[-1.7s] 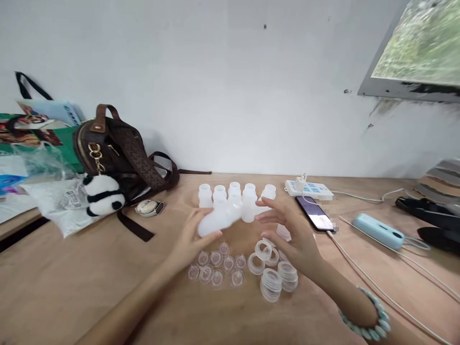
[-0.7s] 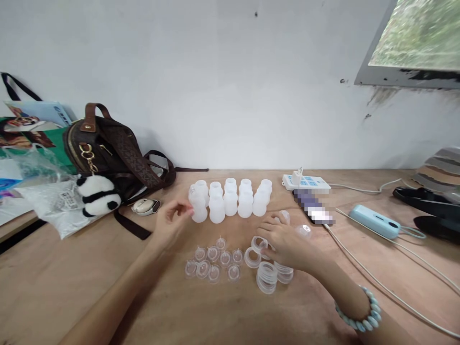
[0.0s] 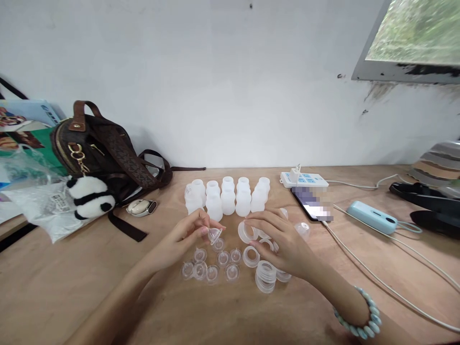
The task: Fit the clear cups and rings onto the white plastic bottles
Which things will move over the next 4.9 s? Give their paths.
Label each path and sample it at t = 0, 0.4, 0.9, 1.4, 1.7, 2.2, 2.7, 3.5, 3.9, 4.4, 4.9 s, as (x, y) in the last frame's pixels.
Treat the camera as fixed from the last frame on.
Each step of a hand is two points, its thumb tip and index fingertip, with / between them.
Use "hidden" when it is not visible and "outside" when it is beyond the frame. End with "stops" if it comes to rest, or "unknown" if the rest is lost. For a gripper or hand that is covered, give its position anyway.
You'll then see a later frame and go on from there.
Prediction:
white plastic bottle: (199, 189) (199, 189) (199, 189) (199, 189) (199, 189) (199, 189) (199, 189) (197, 188) (160, 183) (220, 244) (216, 251)
clear silicone nipple: (214, 234) (220, 244) (230, 242) (233, 243) (236, 249) (238, 258) (239, 259) (249, 240) (252, 232) (260, 235) hidden
translucent screw ring: (247, 231) (242, 244) (235, 242) (232, 243) (233, 250) (232, 261) (233, 261) (244, 240) (248, 233) (249, 235) (244, 244)
left hand: (212, 227)/(209, 233) (232, 249)/(224, 243) (237, 254)/(234, 239) (240, 256)/(237, 227) (245, 266)/(244, 243) (239, 270)/(233, 273) (242, 270)/(239, 272) (194, 194)/(195, 188) (169, 186)/(142, 171) (225, 241)/(230, 231) (222, 233)/(228, 247)
right hand: (253, 239)/(245, 228) (252, 256)/(240, 239) (241, 252)/(228, 241) (244, 244)/(235, 248) (246, 242)/(244, 250) (246, 243)/(252, 254) (236, 282)/(232, 249) (240, 255)/(243, 230) (244, 246)/(246, 224) (248, 243)/(247, 229) (255, 245)/(237, 242)

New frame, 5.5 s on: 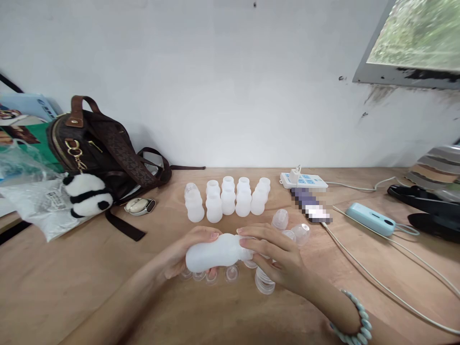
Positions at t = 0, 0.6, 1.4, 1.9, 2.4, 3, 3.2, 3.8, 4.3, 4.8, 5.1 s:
white plastic bottle: (216, 252) (223, 240) (220, 235) (220, 238) (222, 241) (228, 254) (230, 256) (227, 256) (217, 234) (214, 227) (218, 236)
clear silicone nipple: hidden (260, 235) (257, 225) (256, 233) (257, 236) (265, 245) (265, 246) (267, 248) (252, 219) (246, 212) (256, 226)
translucent screw ring: (246, 246) (250, 235) (246, 226) (246, 234) (248, 236) (255, 247) (255, 249) (257, 249) (242, 224) (237, 217) (245, 229)
clear dome cap: (280, 218) (280, 218) (280, 218) (280, 218) (280, 218) (280, 218) (280, 218) (280, 218) (280, 220) (275, 210) (261, 226)
left hand: (222, 235)/(229, 248) (228, 251)/(232, 233) (225, 243)/(227, 226) (227, 244)/(229, 228) (228, 246)/(231, 230) (234, 267)/(238, 246) (232, 271)/(237, 250) (234, 271)/(237, 243) (222, 237)/(222, 222) (215, 229)/(215, 219) (223, 238)/(223, 226)
right hand: (254, 249)/(239, 244) (246, 243)/(246, 229) (261, 224)/(250, 244) (248, 241)/(245, 227) (251, 243)/(250, 224) (251, 241)/(258, 248) (251, 239)/(256, 249) (249, 255)/(249, 242) (280, 217)/(284, 217) (277, 218)/(274, 199) (264, 234)/(257, 215)

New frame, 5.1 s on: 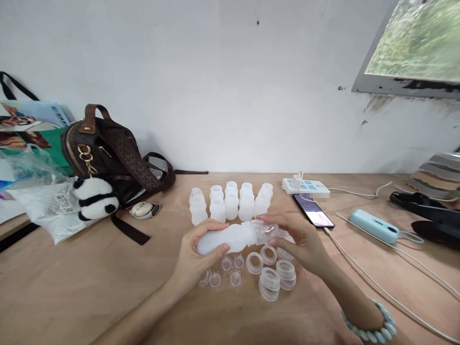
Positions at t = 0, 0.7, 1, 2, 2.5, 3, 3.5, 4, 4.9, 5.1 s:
white plastic bottle: (224, 240) (225, 238) (204, 226) (201, 211) stops
translucent screw ring: (249, 234) (249, 235) (220, 215) hidden hidden hidden hidden hidden hidden hidden
clear dome cap: (265, 231) (259, 234) (226, 210) (199, 196) stops
clear silicone nipple: (222, 249) (222, 249) (222, 249) (222, 249) (222, 249) (223, 248) (228, 236) (236, 259) (240, 264) (246, 254)
translucent screw ring: (268, 237) (268, 237) (268, 237) (268, 237) (268, 237) (267, 236) (262, 224) (256, 233) (240, 264) (243, 253)
left hand: (228, 242)/(228, 231) (229, 257)/(233, 233) (200, 237)/(206, 222) (205, 225)/(193, 217) (200, 218)/(187, 211) (213, 247)/(222, 255) (228, 246)/(235, 235) (231, 255)/(239, 256) (238, 258)/(245, 253) (245, 267)/(246, 243)
right hand: (268, 239)/(262, 220) (259, 243)/(253, 222) (267, 227)/(262, 208) (277, 218)/(272, 211) (271, 229)/(263, 231) (274, 235)/(267, 241) (266, 231)/(262, 221) (261, 241)/(260, 228) (246, 257)/(247, 262) (251, 250)/(254, 258)

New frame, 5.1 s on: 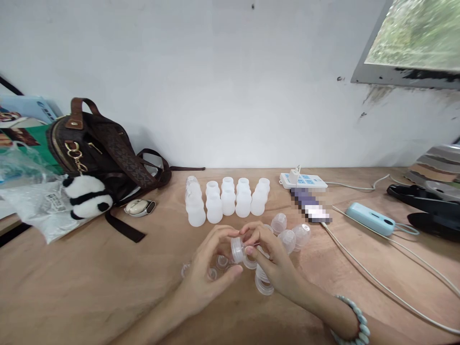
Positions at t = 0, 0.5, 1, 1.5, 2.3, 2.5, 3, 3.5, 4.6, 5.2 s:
white plastic bottle: (214, 208) (214, 208) (214, 208) (214, 207) (221, 228) (220, 232) (220, 234) (219, 243) (227, 249) (226, 251)
clear silicone nipple: (241, 250) (241, 256) (245, 254) (250, 253) (251, 251) (252, 248) (256, 236) (257, 239) (262, 245) (263, 246)
translucent screw ring: (236, 250) (233, 259) (234, 255) (240, 255) (242, 251) (243, 247) (248, 236) (248, 238) (253, 246) (252, 248)
left hand: (239, 263)/(241, 239) (242, 270)/(238, 252) (243, 273)/(228, 241) (215, 222)/(217, 200) (219, 231)/(221, 228) (221, 234)/(221, 218) (229, 243)/(231, 218) (222, 240)/(219, 236) (232, 254)/(229, 240) (233, 256)/(230, 243)
right hand: (246, 246)/(249, 253) (248, 249)/(253, 259) (238, 278)/(235, 242) (240, 267)/(238, 243) (241, 265)/(240, 239) (243, 260)/(240, 235) (248, 246)/(246, 225) (255, 246)/(247, 235) (255, 249)/(249, 220) (249, 260)/(250, 239)

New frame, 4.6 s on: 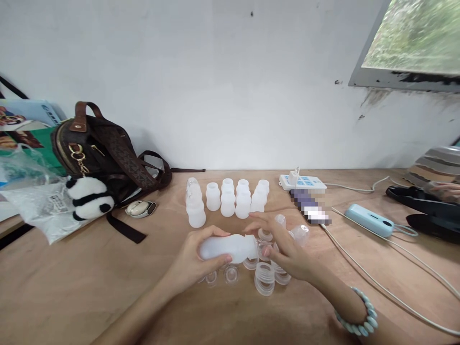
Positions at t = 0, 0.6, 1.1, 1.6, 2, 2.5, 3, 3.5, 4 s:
white plastic bottle: (226, 249) (226, 251) (228, 252) (220, 239) (220, 239) (227, 256) (221, 232) (210, 210) (212, 208)
clear silicone nipple: (262, 246) (263, 247) (264, 242) (255, 226) (255, 226) (265, 243) (251, 216) hidden hidden
translucent screw ring: (252, 246) (252, 248) (254, 244) (244, 230) (245, 230) (253, 246) (240, 221) hidden hidden
clear dome cap: hidden hidden hidden (285, 241) (284, 213) (265, 243) (249, 217) (211, 196) (211, 194)
left hand: (231, 254)/(229, 241) (233, 256)/(230, 244) (233, 264)/(229, 239) (225, 247)/(220, 228) (224, 246)/(220, 230) (232, 268)/(225, 244) (219, 241)/(217, 221) (177, 215)/(175, 205) (206, 233)/(214, 231)
right hand: (254, 249)/(248, 221) (248, 260)/(249, 240) (254, 249)/(253, 235) (280, 238)/(289, 236) (286, 216)/(283, 206) (264, 256)/(261, 233) (237, 230)/(243, 202) (211, 205)/(212, 194) (218, 202)/(219, 186)

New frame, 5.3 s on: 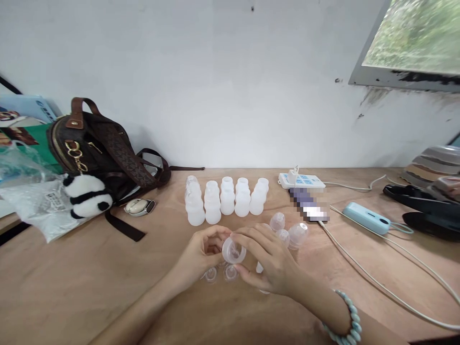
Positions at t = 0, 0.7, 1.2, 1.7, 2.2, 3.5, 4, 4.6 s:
white plastic bottle: (211, 186) (211, 186) (211, 186) (211, 186) (211, 186) (211, 186) (207, 184) (209, 221)
clear silicone nipple: (231, 249) (232, 242) (234, 249) (239, 251) (237, 245) (240, 242) stops
left hand: (237, 257)/(233, 241) (236, 258)/(236, 233) (240, 259)/(233, 249) (238, 265)/(225, 256) (235, 249)/(236, 244) (198, 216)/(204, 214) (185, 213)/(190, 214) (212, 234)/(206, 212)
right hand: (237, 262)/(228, 240) (239, 245)/(232, 240) (243, 245)/(239, 249) (248, 240)/(251, 249) (237, 261)/(233, 233) (240, 213)/(231, 207) (215, 183)/(212, 186) (246, 209)/(245, 208)

